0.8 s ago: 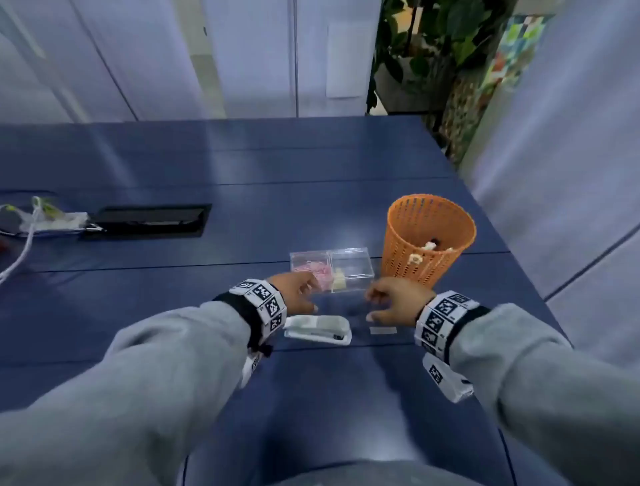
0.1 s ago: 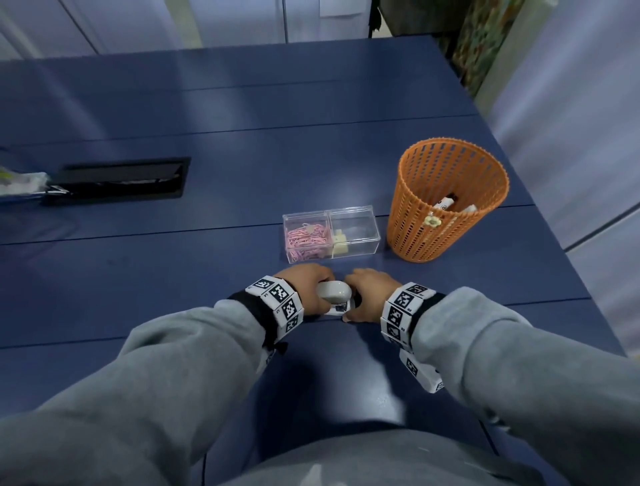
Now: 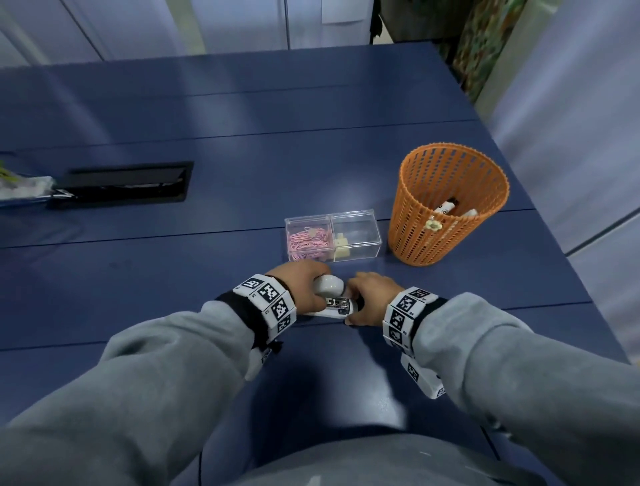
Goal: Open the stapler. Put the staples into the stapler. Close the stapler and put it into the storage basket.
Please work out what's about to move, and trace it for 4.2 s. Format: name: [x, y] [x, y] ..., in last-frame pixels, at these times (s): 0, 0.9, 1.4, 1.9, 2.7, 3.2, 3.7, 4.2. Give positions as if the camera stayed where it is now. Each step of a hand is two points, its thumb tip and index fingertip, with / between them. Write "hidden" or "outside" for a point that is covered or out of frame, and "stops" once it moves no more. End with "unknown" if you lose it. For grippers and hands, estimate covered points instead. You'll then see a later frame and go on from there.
white stapler: [331, 300] [309, 306] [323, 308] [325, 307] [300, 308] [298, 310] [309, 307] [329, 304]
left hand: [323, 302]/[329, 289] [268, 312]/[266, 295] [303, 315]/[310, 299] [302, 315]/[310, 300] [269, 320]/[277, 300] [247, 323]/[250, 307] [286, 299]/[286, 284] [319, 311]/[328, 293]
right hand: [345, 322]/[349, 301] [346, 321]/[347, 299] [356, 318]/[353, 290] [389, 313]/[390, 300] [331, 300]/[328, 296] [333, 305]/[331, 297] [344, 309]/[345, 298] [345, 317]/[348, 306]

